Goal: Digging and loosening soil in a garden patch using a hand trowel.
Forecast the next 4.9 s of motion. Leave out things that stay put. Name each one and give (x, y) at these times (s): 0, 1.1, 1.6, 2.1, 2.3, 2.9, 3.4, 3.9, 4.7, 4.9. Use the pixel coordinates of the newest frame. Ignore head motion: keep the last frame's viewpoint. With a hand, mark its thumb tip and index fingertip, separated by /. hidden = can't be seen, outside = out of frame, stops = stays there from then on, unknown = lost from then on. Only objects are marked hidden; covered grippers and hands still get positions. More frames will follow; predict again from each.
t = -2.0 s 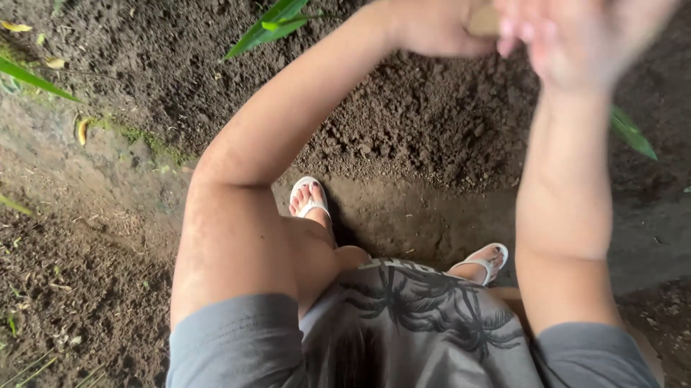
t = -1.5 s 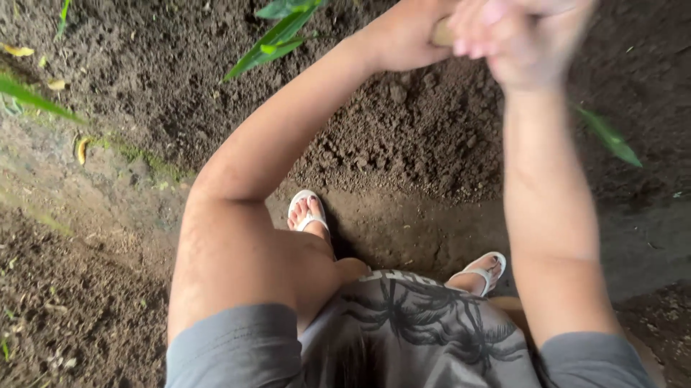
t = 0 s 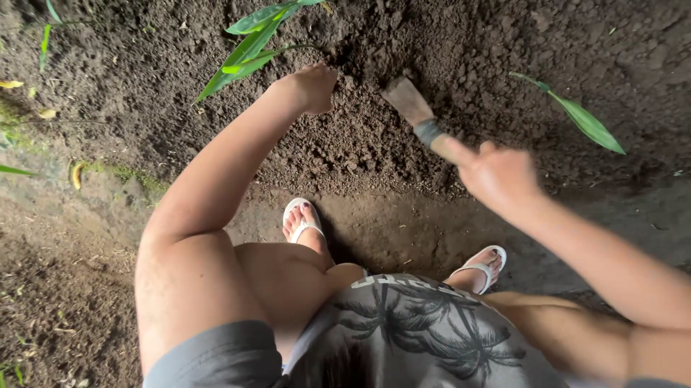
wooden-handled metal trowel: (429, 131) (440, 154) (405, 161) (355, 155) (323, 162) (368, 181) (449, 164) (447, 167) (460, 123) (461, 124)
left hand: (328, 105)/(329, 81) (332, 99)/(340, 66) (279, 118)/(299, 94) (201, 101)/(186, 68) (211, 93)/(191, 58) (249, 116)/(253, 90) (298, 121)/(319, 104) (349, 96)/(379, 89) (423, 99)/(453, 54) (427, 97)/(460, 50)
right hand: (470, 169)/(453, 140) (491, 186)/(476, 164) (460, 186)/(444, 158) (369, 179)/(382, 157) (346, 175)/(360, 159) (385, 193)/(401, 180) (460, 184)/(478, 177) (466, 182)/(483, 168) (472, 149)/(487, 150) (472, 151)/(485, 156)

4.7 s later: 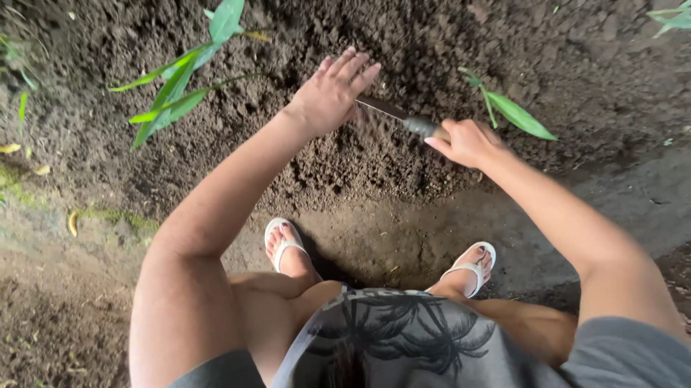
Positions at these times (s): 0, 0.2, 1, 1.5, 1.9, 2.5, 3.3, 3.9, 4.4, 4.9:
wooden-handled metal trowel: (413, 123) (414, 124) (630, 85) (641, 155) (606, 168) (593, 199) (622, 161) (547, 191) (526, 169) (561, 155)
left hand: (359, 108)/(378, 60) (361, 105)/(382, 55) (419, 68)/(452, 18) (425, 176)/(447, 143) (496, 167)/(533, 130) (522, 151)/(557, 109) (536, 151)/(578, 105) (517, 133)/(552, 84) (491, 134)/(521, 88) (480, 137)/(510, 91)
right hand: (429, 148)/(446, 146) (428, 149)/(445, 153) (616, 112)/(612, 132) (619, 176)/(611, 190) (564, 182)/(571, 179) (558, 211)/(566, 208) (582, 181)/(590, 181) (520, 220)/(526, 219) (509, 207)/(517, 205) (567, 186)/(577, 186)

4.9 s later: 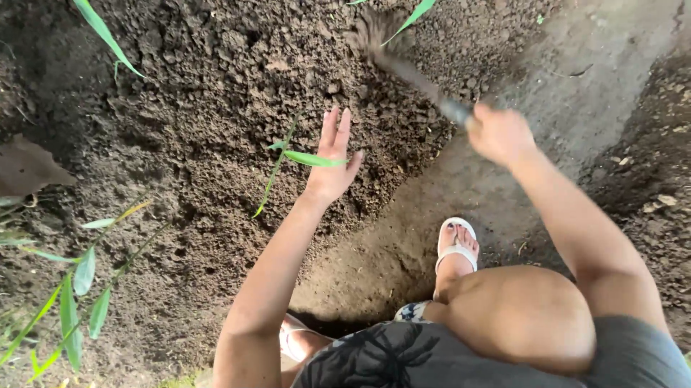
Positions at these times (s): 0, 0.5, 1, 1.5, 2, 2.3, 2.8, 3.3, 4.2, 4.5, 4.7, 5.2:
wooden-handled metal trowel: (449, 107) (480, 80) (493, 89) (499, 113) (495, 108) (574, 46) (529, 109) (505, 136) (462, 155) (442, 133) (468, 148) (371, 177)
left hand: (357, 153)/(344, 107) (376, 152)/(372, 103) (393, 148)/(391, 99) (412, 143)/(413, 92) (427, 128)/(432, 76) (434, 122)/(440, 68) (412, 133)/(413, 82) (374, 160)/(368, 116) (363, 178)/(353, 137) (341, 195)/(330, 151) (285, 214)/(295, 173) (258, 237)/(265, 198)
right hand: (475, 129)/(484, 122) (499, 111)/(512, 96) (499, 127)/(511, 116) (493, 150)/(495, 140) (487, 146)/(491, 143) (541, 91)/(547, 82) (508, 151)/(510, 147) (492, 184)/(495, 178) (473, 196)/(468, 190) (463, 180)/(461, 173) (502, 181)/(510, 170) (396, 200)/(412, 175)

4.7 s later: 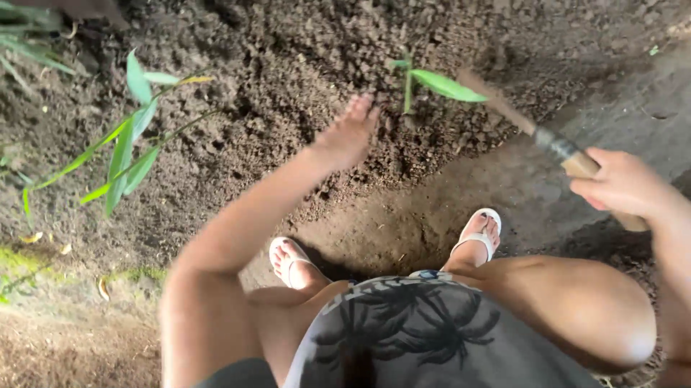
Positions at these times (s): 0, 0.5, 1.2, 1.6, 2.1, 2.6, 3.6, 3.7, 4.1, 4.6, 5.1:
wooden-handled metal trowel: (548, 140) (449, 132) (439, 146) (459, 122) (334, 91) (277, 76) (276, 104) (269, 105) (260, 80) (252, 48) (264, 62)
left hand: (351, 137)/(376, 101) (316, 150)/(338, 114) (335, 153)/(347, 111) (333, 149)/(340, 105) (267, 120)/(252, 68) (276, 146)/(264, 105) (266, 137)/(248, 91) (267, 140)/(250, 96) (273, 141)/(253, 97) (272, 133)/(250, 87) (278, 129)/(252, 84)
right hand: (568, 181)/(579, 173) (468, 161)/(491, 144) (463, 169)/(479, 163) (480, 148)/(496, 135) (364, 138)/(367, 126) (323, 114)/(301, 71) (311, 132)/(291, 101) (299, 134)/(288, 109) (283, 117)/(279, 96) (283, 95)/(278, 59) (287, 90)/(278, 52)

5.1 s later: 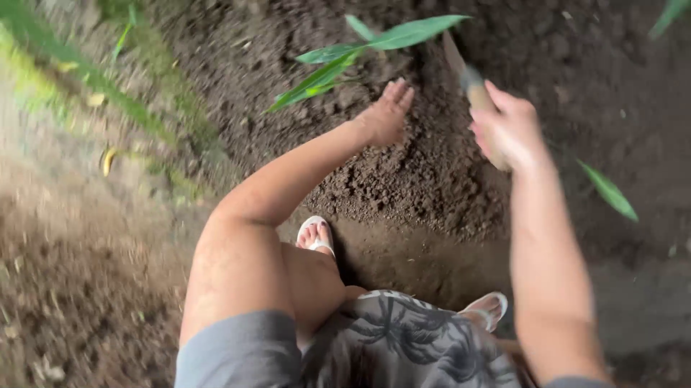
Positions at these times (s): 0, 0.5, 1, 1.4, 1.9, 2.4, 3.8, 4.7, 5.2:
wooden-handled metal trowel: (470, 79) (458, 150) (482, 85) (474, 117) (544, 101) outside hidden hidden hidden
left hand: (403, 130)/(410, 82) (379, 149)/(381, 127) (402, 133)/(413, 84) (404, 119)/(417, 71) (436, 120)/(449, 53) outside unknown
right hand: (474, 112)/(482, 79) (487, 190)/(476, 152) (482, 134)/(496, 97) (489, 155)/(485, 126) (576, 146)/(578, 99) outside unknown

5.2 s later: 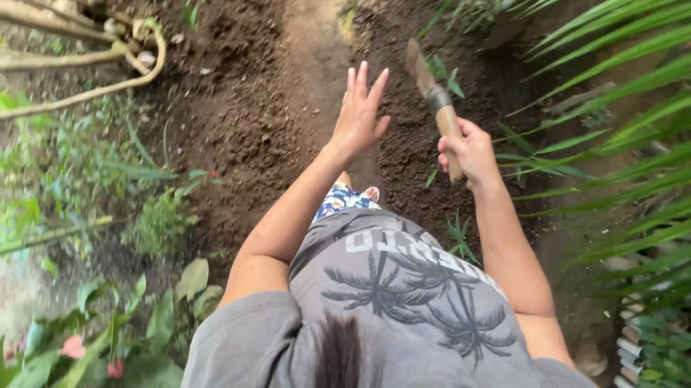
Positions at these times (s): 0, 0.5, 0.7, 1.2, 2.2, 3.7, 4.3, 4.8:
wooden-handled metal trowel: (438, 99) (419, 37) (425, 4) (444, 44) (423, 76) (389, 127) (404, 127) (411, 105)
left hand: (387, 121)/(386, 72) (366, 54)/outside (352, 8)/outside (389, 15)/outside (418, 19)/(470, 22) (380, 111)/(405, 120) (389, 95)/(404, 109) (396, 58)/(409, 74)
right hand: (440, 144)/(439, 123) (419, 83)/(424, 58) (419, 52)/(427, 29) (438, 84)/(450, 63) (385, 70)/(407, 92) (377, 127)/(381, 131) (395, 137)/(399, 136) (400, 113)/(401, 116)

